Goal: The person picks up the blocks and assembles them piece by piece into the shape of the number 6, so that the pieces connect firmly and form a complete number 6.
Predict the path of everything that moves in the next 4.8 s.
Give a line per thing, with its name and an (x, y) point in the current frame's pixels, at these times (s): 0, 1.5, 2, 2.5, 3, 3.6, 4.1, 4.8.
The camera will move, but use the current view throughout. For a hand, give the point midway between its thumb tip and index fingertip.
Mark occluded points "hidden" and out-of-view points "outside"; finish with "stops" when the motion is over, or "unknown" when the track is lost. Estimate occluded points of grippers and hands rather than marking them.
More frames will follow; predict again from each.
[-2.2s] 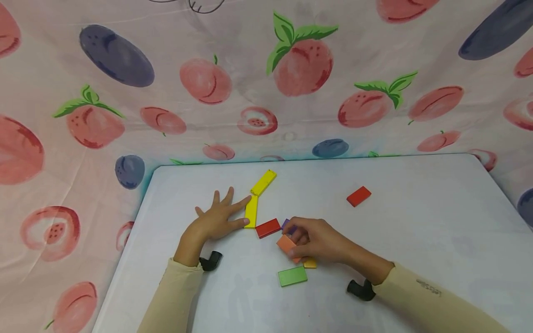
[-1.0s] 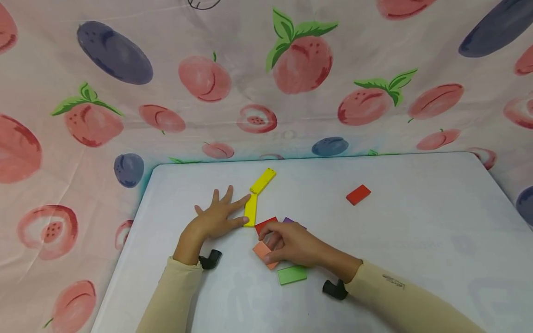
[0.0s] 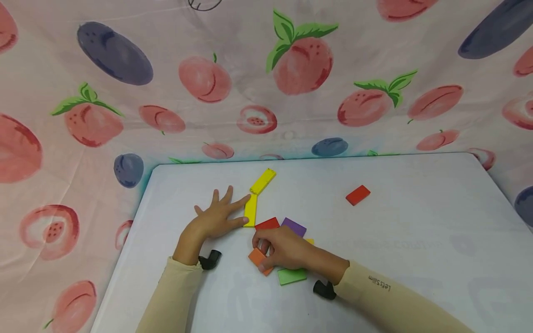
right hand: (258, 259) (262, 261) (263, 262) (264, 261) (264, 260) (262, 259) (282, 238) (329, 194)

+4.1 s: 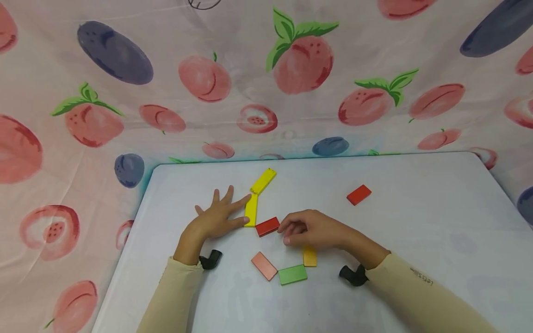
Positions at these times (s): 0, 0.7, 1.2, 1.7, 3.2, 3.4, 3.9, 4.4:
red rectangular block: (359, 195) (359, 195) (359, 195) (359, 195) (354, 194) (352, 194) (337, 201) (316, 209)
right hand: (283, 237) (330, 194) (353, 186) (360, 186) (351, 191) (350, 190) (338, 194) (317, 203)

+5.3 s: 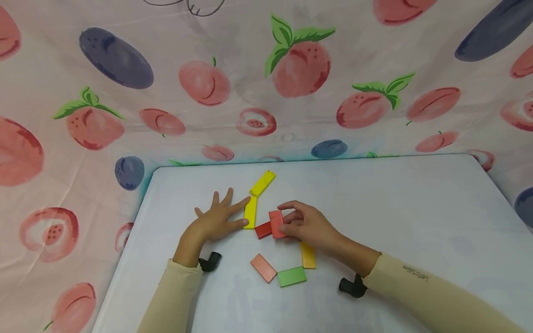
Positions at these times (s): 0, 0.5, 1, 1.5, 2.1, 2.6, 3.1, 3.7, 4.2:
red rectangular block: (277, 224) (263, 232) (257, 234) (252, 238) (250, 242) stops
right hand: (279, 218) (266, 226) (260, 229) (255, 233) (254, 236) stops

